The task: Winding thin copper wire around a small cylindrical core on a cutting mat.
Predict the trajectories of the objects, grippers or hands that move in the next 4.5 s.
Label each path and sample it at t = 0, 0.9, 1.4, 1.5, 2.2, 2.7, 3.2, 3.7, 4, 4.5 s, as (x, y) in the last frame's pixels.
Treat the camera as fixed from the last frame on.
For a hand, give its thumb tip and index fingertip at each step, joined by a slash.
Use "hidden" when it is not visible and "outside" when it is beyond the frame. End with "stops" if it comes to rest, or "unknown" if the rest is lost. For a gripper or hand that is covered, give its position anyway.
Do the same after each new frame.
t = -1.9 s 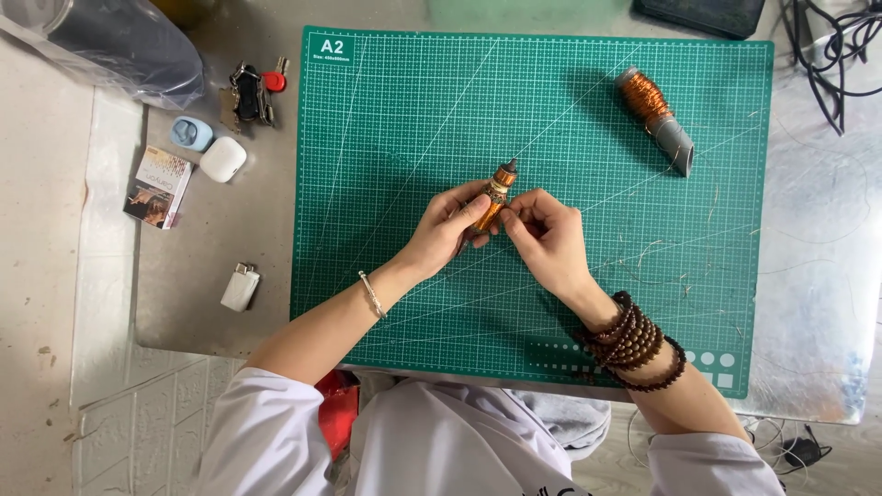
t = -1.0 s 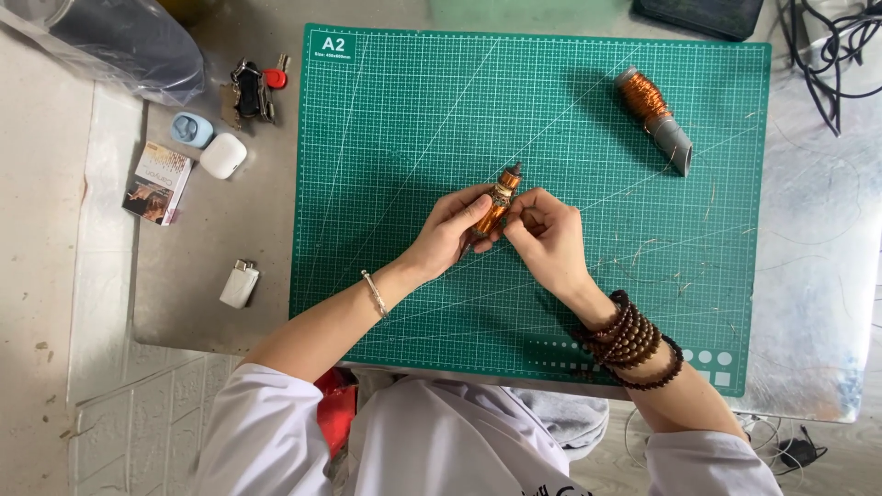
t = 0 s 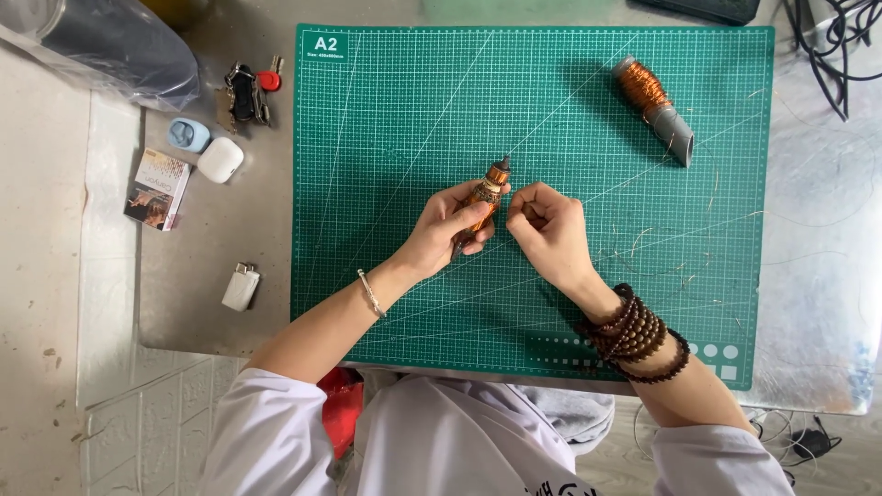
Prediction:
left hand: (488, 206)/(505, 189) (483, 192)/(505, 175) (481, 203)/(503, 184) (480, 205)/(502, 186) (488, 210)/(506, 188) (488, 202)/(505, 186) (488, 197)/(497, 174) (484, 192)/(498, 171) (482, 191)/(501, 171) (475, 191)/(499, 174)

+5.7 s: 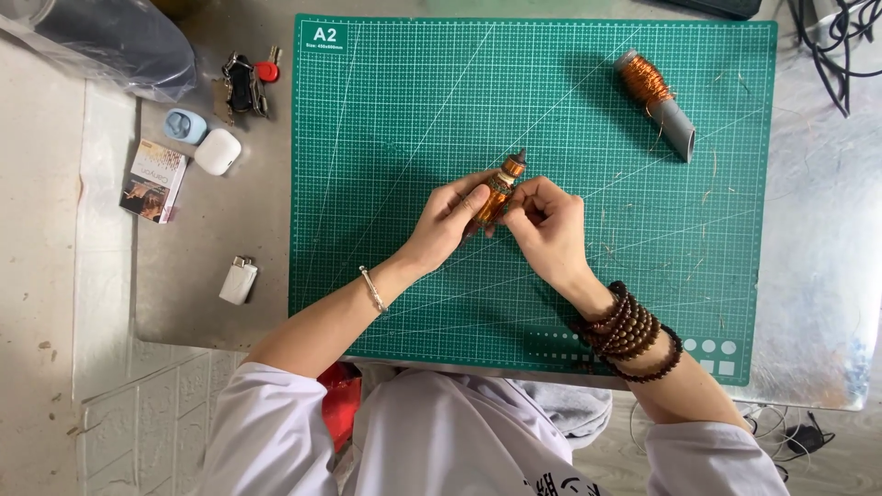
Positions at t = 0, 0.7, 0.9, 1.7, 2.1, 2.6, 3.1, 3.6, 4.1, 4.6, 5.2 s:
copper-wound motor armature: (496, 193) (487, 197) (480, 191) (456, 169) (474, 183) (482, 189) (481, 195) (456, 176) (425, 156) (402, 144) (403, 133)
left hand: (488, 190)/(507, 172) (482, 189)/(509, 176) (484, 193)/(501, 175) (468, 184)/(473, 159) (488, 194)/(487, 167) (495, 201)/(494, 176) (496, 206)/(495, 180) (467, 187)/(469, 161) (438, 166)/(441, 137) (413, 154)/(417, 129) (415, 140)/(418, 121)
right hand: (510, 209)/(506, 210) (523, 210)/(518, 209) (526, 208)/(520, 209) (543, 181)/(539, 154) (502, 204)/(500, 190) (503, 212)/(500, 212) (512, 215)/(511, 220) (525, 206)/(525, 211) (546, 197)/(545, 203) (552, 195)/(552, 200) (659, 153)/(643, 154)

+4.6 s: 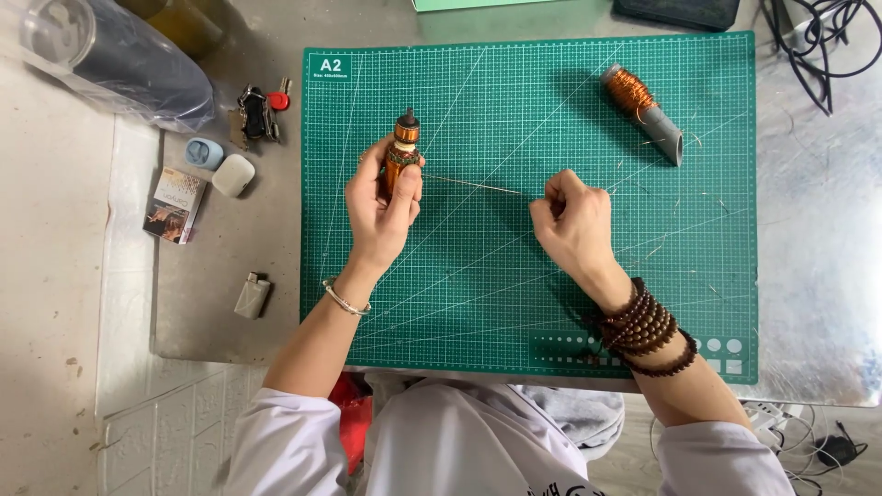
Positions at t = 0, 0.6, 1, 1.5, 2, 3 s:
copper-wound motor armature: (402, 160) (403, 150) (452, 187) (470, 200) (473, 208) (482, 200)
left hand: (412, 168)/(415, 145) (414, 156)/(417, 139) (461, 197)/(470, 176) (462, 194)/(491, 179) (466, 218)/(496, 195) (475, 204)/(498, 183)
right hand: (547, 204)/(548, 208) (640, 155)/(625, 157) (498, 217)/(497, 190) (499, 211)/(494, 224) stops

